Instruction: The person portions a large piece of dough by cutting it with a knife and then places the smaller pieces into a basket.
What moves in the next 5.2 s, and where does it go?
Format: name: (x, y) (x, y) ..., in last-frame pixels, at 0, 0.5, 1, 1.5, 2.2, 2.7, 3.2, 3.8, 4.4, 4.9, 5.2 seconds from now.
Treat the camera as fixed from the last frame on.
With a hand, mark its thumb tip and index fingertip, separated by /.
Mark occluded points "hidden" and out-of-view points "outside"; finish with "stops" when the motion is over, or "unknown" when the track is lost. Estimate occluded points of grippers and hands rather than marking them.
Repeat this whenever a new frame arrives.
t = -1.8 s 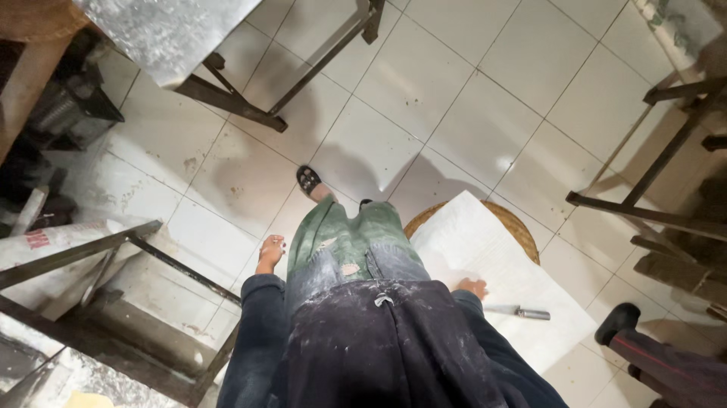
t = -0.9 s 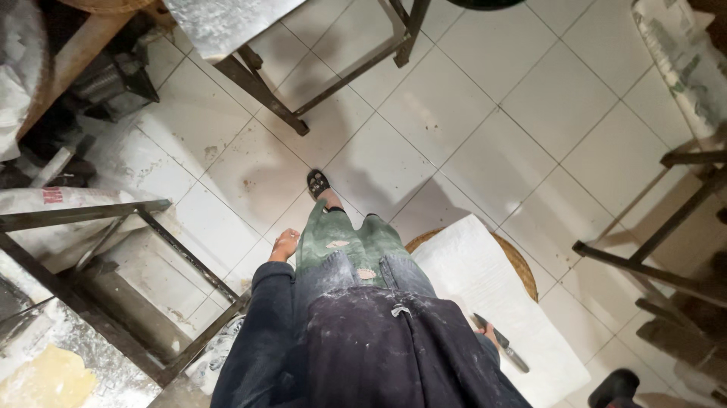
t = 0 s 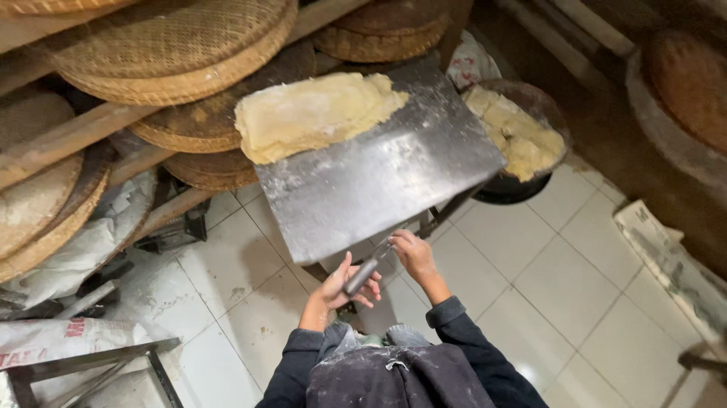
kitchen knife with dark handle: (373, 264) (377, 206) (463, 166) stops
folded dough sheet: (318, 113) (318, 113) (323, 140) (305, 152) (299, 150) (314, 113) (368, 122) (363, 227) (364, 229) (348, 230) (342, 237)
left hand: (350, 257)/(374, 278) (395, 230)/(389, 229) (281, 187)/(249, 185) (249, 185)/(232, 189) (242, 163)/(223, 169) (306, 78)/(285, 74) (332, 88)/(308, 72) (320, 263)/(301, 263) (319, 242)/(303, 246) (312, 251)/(299, 249) (303, 244)/(291, 235)
right hand: (396, 246)/(393, 240) (395, 234)/(389, 224) (469, 194)/(482, 176) (466, 186)/(477, 164) (403, 203)/(398, 189) (331, 223)/(318, 206) (381, 160)/(382, 144) (412, 233)/(405, 222) (437, 200)/(430, 195) (408, 214)/(408, 198) (397, 250)/(389, 242)

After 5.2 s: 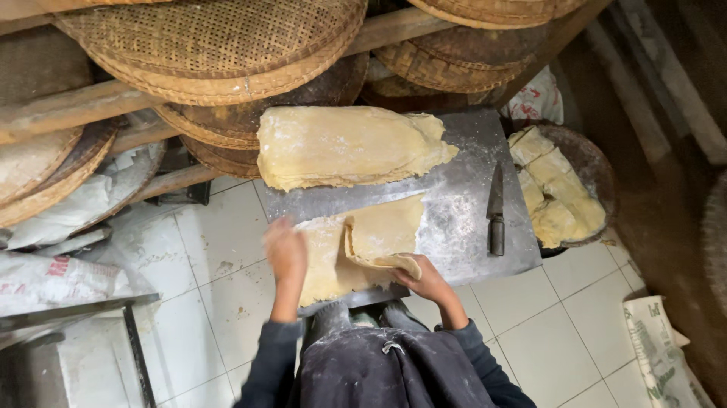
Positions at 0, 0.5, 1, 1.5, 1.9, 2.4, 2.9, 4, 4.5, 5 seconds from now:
folded dough sheet: (358, 249) (367, 251) (366, 255) (357, 259) (350, 259) (351, 248) (345, 253) (369, 253) (370, 258) (368, 265)
left hand: (305, 233)/(297, 220) (389, 231)/(380, 224) (395, 216)/(404, 202) (364, 257)/(374, 253) (328, 277)/(329, 253) (316, 253)/(306, 231) (300, 250)/(284, 238) (340, 232)/(336, 215) (367, 236)/(362, 215) (363, 239)/(376, 223)
right hand: (394, 272)/(389, 262) (393, 290)/(384, 275) (390, 298)/(379, 283) (392, 286)/(386, 275) (385, 283)/(380, 273) (404, 216)/(415, 216) (402, 226)/(410, 218) (433, 238)/(436, 219) (420, 238)/(421, 221) (424, 246)/(418, 239)

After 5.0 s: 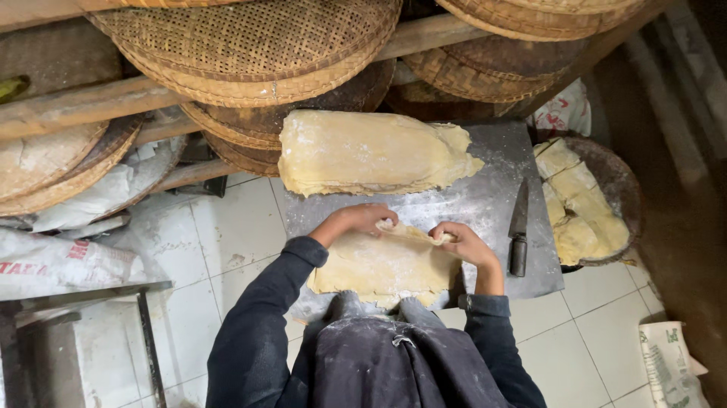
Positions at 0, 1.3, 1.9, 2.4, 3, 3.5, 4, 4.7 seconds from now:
kitchen knife with dark handle: (518, 229) (518, 229) (518, 229) (517, 224) (494, 244) (396, 224) (392, 210) (386, 210)
folded dough sheet: (384, 263) (389, 244) (393, 252) (388, 254) (401, 230) stops
left hand: (378, 237)/(393, 223) (345, 243)/(331, 231) (335, 241)/(322, 231) (328, 239)/(324, 224) (350, 226)/(334, 212) (383, 225)/(385, 201) (383, 223)/(388, 202) (376, 231)/(382, 209)
right hand: (440, 248)/(435, 241) (447, 241)/(459, 231) (456, 256)/(462, 253) (475, 251)/(491, 237) (483, 248)/(510, 226) (383, 253)/(406, 225) (371, 248)/(404, 221) (372, 252)/(394, 227)

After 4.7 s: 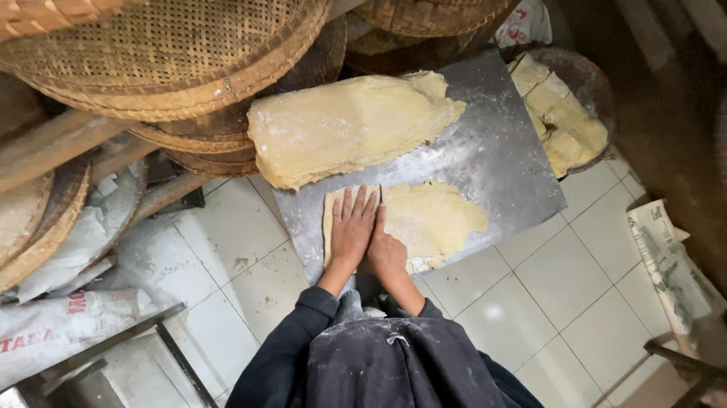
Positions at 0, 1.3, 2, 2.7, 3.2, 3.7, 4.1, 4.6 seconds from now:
kitchen knife with dark handle: (381, 202) (380, 211) (377, 230) (378, 233) (385, 183) (432, 231) (417, 207) (417, 195)
left hand: (373, 216)/(373, 192) (374, 213)/(375, 189) (374, 214)/(373, 187) (374, 213)/(373, 187) (369, 217)/(374, 187) (390, 216)/(389, 190) (410, 215)/(411, 191) (407, 210)/(414, 188)
right hand: (374, 236)/(390, 205) (373, 238)/(389, 208) (369, 263)/(386, 231) (375, 269)/(386, 234) (377, 202)/(393, 175) (424, 233)/(441, 205) (410, 226)/(423, 205) (407, 219)/(421, 194)

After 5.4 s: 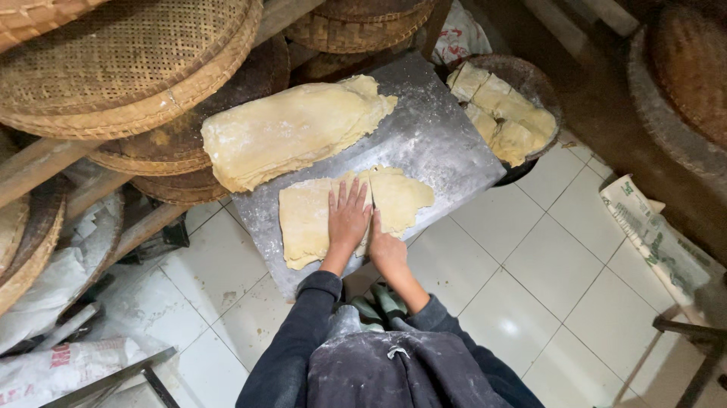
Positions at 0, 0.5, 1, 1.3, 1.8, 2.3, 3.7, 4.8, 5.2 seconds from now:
kitchen knife with dark handle: (374, 206) (375, 216) (378, 239) (398, 233) (416, 151) (429, 161) (429, 161) (397, 230) (403, 226)
cut dough piece with rounded edge: hidden hidden hidden hidden (398, 196) (398, 203) (409, 218) (421, 199) (421, 199)
narrow rectangular dough piece: hidden hidden hidden hidden (356, 208) (356, 208) (372, 222) (369, 216) (372, 214)
left hand: (370, 206)/(363, 184) (371, 209)/(363, 186) (371, 209)/(363, 186) (369, 210)/(363, 187) (353, 225)/(354, 209) (350, 242)/(348, 227) (375, 221)/(351, 212) (367, 223)/(349, 225) (366, 219)/(352, 220)
right hand: (375, 235)/(380, 206) (379, 248)/(383, 215) (382, 278)/(386, 241) (400, 270)/(400, 233) (421, 153)/(429, 150) (381, 196)/(381, 167) (407, 202)/(400, 180) (405, 264)/(408, 230) (405, 266)/(412, 231)

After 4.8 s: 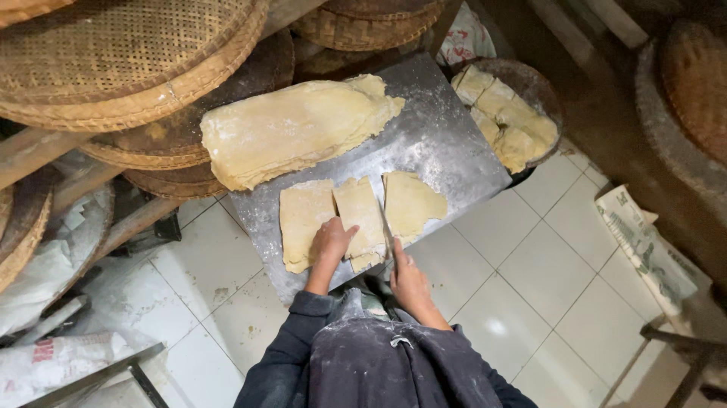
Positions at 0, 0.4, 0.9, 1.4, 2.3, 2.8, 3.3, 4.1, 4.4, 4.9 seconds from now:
kitchen knife with dark handle: (389, 236) (394, 232) (395, 228) (435, 183) (429, 182) stops
cut dough piece with rounded edge: (412, 205) (412, 205) (412, 205) (412, 205) (398, 248) (352, 259) (342, 257) (353, 250) (350, 253) (356, 260)
narrow rectangular dough piece: (361, 221) (364, 219) (366, 217) (357, 229) (336, 245) (334, 247) (330, 246) (335, 246) (334, 246) (343, 253)
left hand: (358, 228)/(340, 229) (358, 224)/(343, 224) (359, 224)/(344, 223) (351, 243)/(334, 236) (391, 252)/(368, 231) (360, 258)/(344, 250) (344, 262)/(329, 260) (348, 263)/(336, 261) (350, 266)/(337, 260) (366, 262)/(332, 250)
right hand: (395, 271)/(399, 236) (395, 272)/(403, 238) (401, 269)/(402, 236) (434, 207)/(444, 191) (388, 235)/(385, 218) (341, 234)/(336, 217) (330, 226)/(333, 210) (336, 209)/(337, 206) (337, 214)/(332, 201) (350, 243)/(343, 214)

